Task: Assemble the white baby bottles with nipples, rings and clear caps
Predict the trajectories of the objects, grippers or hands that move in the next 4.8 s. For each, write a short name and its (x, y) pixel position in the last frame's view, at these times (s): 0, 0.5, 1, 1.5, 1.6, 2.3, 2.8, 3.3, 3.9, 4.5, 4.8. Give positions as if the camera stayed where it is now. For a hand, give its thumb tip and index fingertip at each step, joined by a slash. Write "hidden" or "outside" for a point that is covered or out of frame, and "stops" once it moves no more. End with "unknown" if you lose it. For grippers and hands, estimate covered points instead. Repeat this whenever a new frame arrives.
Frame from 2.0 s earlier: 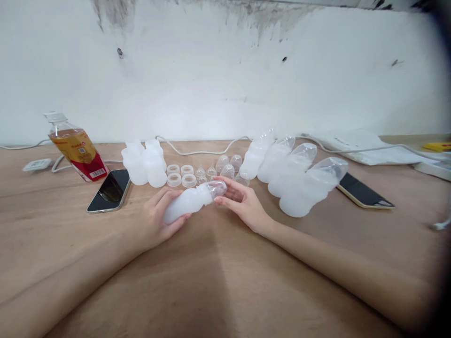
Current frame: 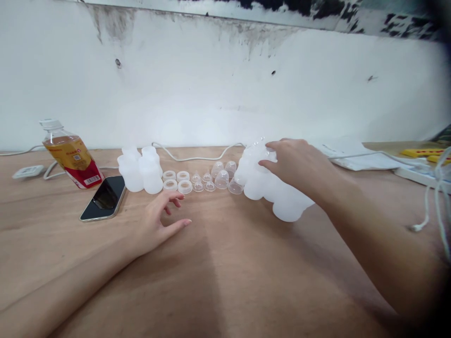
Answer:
white screw ring: (185, 187) (185, 187) (185, 187) (185, 187) (185, 187) (185, 187) (182, 209) (184, 209) (187, 204) (189, 207) (189, 203)
clear silicone nipple: (198, 186) (198, 186) (198, 186) (198, 186) (198, 186) (198, 186) (196, 195) (199, 215) (206, 198) (204, 204) (203, 202)
left hand: (187, 218)/(185, 199) (188, 219)/(187, 200) (189, 253)/(197, 212) (190, 252)/(197, 211) unknown
right hand: (263, 162)/(267, 157) (262, 162)/(266, 151) (193, 247)/(192, 211) (195, 245)/(192, 213) unknown

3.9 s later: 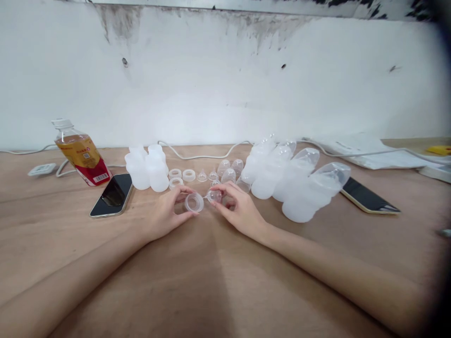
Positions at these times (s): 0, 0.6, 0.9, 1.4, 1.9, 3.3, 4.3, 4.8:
white screw ring: (194, 203) (196, 205) (196, 201) (197, 203) (198, 204) (202, 206) (204, 208) (204, 211)
clear silicone nipple: (214, 196) (212, 202) (210, 200) (203, 203) (206, 204) (202, 211) stops
left hand: (198, 212)/(195, 194) (201, 215)/(202, 196) (198, 211)/(200, 193) (201, 212)/(200, 188) (200, 213)/(201, 189) (197, 209)/(199, 205) (197, 213)/(198, 209) (197, 215)/(197, 214)
right hand: (214, 203)/(209, 194) (212, 208)/(207, 192) (209, 208)/(206, 196) (203, 209)/(199, 202) (207, 207)/(200, 198) (205, 211)/(200, 205) (207, 211)/(198, 206) (211, 212)/(205, 212)

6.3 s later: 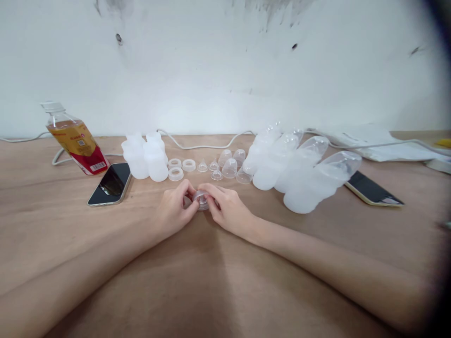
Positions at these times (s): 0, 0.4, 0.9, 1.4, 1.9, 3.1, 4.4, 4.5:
white screw ring: (202, 200) (201, 194) (201, 194) (201, 194) (200, 195) (207, 187) (213, 179) (213, 179)
clear silicone nipple: (202, 202) (201, 199) (201, 200) (202, 201) (204, 200) (213, 180) (221, 177) (221, 177)
white baby bottle: (158, 164) (158, 164) (158, 164) (158, 164) (158, 164) (176, 177) (190, 187) (190, 187)
left hand: (197, 199)/(194, 200) (196, 197)/(192, 196) (199, 199)/(192, 198) (199, 199)/(193, 199) (198, 198)/(193, 197) (182, 175)/(168, 146) (193, 199)/(184, 184) (193, 200)/(184, 185)
right hand: (207, 197)/(195, 194) (207, 197)/(195, 189) (207, 199)/(195, 191) (207, 199)/(195, 191) (208, 195)/(197, 189) (211, 188)/(212, 174) (217, 185)/(217, 172) (217, 184)/(216, 173)

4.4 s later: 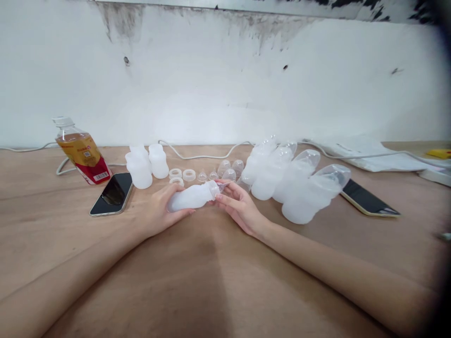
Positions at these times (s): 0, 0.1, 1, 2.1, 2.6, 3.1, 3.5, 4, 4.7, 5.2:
white screw ring: (213, 190) (212, 190) (213, 195) (211, 199) (210, 200) (209, 203) (212, 208) (206, 207) (201, 197) (194, 186)
clear silicone nipple: (221, 188) (220, 188) (223, 195) (221, 199) (220, 200) (220, 203) (219, 205) (217, 207) (211, 192) (202, 179)
white baby bottle: (190, 197) (190, 197) (186, 196) (188, 203) (188, 204) (189, 208) (197, 210) (193, 209) (186, 202) (179, 194)
clear bottle cap: (243, 185) (243, 185) (243, 185) (243, 185) (243, 185) (243, 185) (243, 185) (243, 185) (241, 186) (226, 206)
left hand: (193, 209)/(184, 194) (193, 210)/(185, 195) (183, 198)/(179, 177) (187, 211)/(190, 193) (190, 215)/(191, 196) (193, 217)/(197, 195) (197, 218)/(195, 209) (199, 221)/(199, 194) (194, 210)/(189, 188) (189, 201)/(180, 182)
right hand: (217, 195)/(216, 183) (217, 195)/(215, 183) (212, 204)/(213, 186) (210, 211)/(209, 191) (209, 211)/(206, 193) (207, 212)/(206, 197) (205, 200)/(210, 211) (203, 213)/(208, 206) (237, 190)/(236, 170) (222, 208)/(218, 200)

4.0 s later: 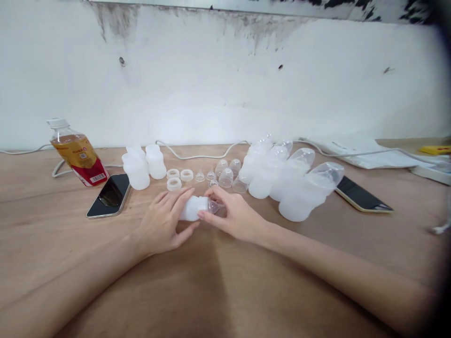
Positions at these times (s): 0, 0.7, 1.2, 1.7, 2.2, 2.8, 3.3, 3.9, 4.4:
white screw ring: (204, 207) (198, 196) (191, 186) (191, 184) (196, 189) (199, 196) (200, 199) (257, 183) (287, 173)
clear silicone nipple: (214, 207) (208, 191) (199, 178) (199, 177) (205, 187) (209, 192) (210, 195) hidden hidden
white baby bottle: (190, 208) (183, 202) (177, 194) (177, 192) (180, 196) (184, 202) (185, 205) (243, 206) (272, 196)
clear bottle cap: (240, 185) (238, 184) (223, 205) (213, 193) (214, 187) (211, 192) (212, 195) (262, 172) (296, 164)
left hand: (196, 221)/(196, 194) (192, 210)/(186, 188) (187, 201)/(177, 182) (185, 199)/(175, 182) (190, 206)/(182, 184) (195, 213)/(189, 190) (196, 218)/(189, 193) (199, 223)/(201, 192) (198, 222)/(202, 195)
right hand: (200, 213)/(205, 206) (234, 189)/(233, 169) (219, 207)/(216, 199) (220, 183)/(215, 187) (219, 186)/(217, 176) (210, 202)/(208, 182) (209, 207)/(205, 187) (252, 177)/(258, 170) (280, 174)/(283, 163)

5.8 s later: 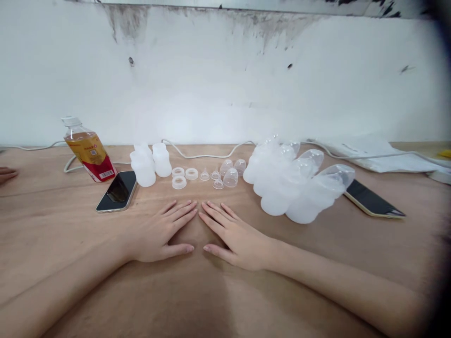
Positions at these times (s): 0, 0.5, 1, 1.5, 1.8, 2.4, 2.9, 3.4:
white screw ring: (179, 182) (179, 182) (184, 192) (183, 198) (185, 201) (195, 206) stops
clear silicone nipple: (218, 183) (218, 183) (216, 184) (199, 210) stops
left hand: (191, 249)/(201, 208) (189, 244)/(200, 208) (187, 207)/(191, 194) (185, 207)/(189, 188) (186, 210)/(189, 194) (198, 215)/(195, 202) (198, 215)/(198, 203) (195, 207)/(195, 206)
right hand: (206, 251)/(198, 213) (208, 236)/(201, 210) (214, 193)/(212, 179) (206, 213)/(195, 210) (205, 211)/(192, 210) (201, 206)/(206, 205) (200, 204)/(198, 192) (200, 208)/(196, 202)

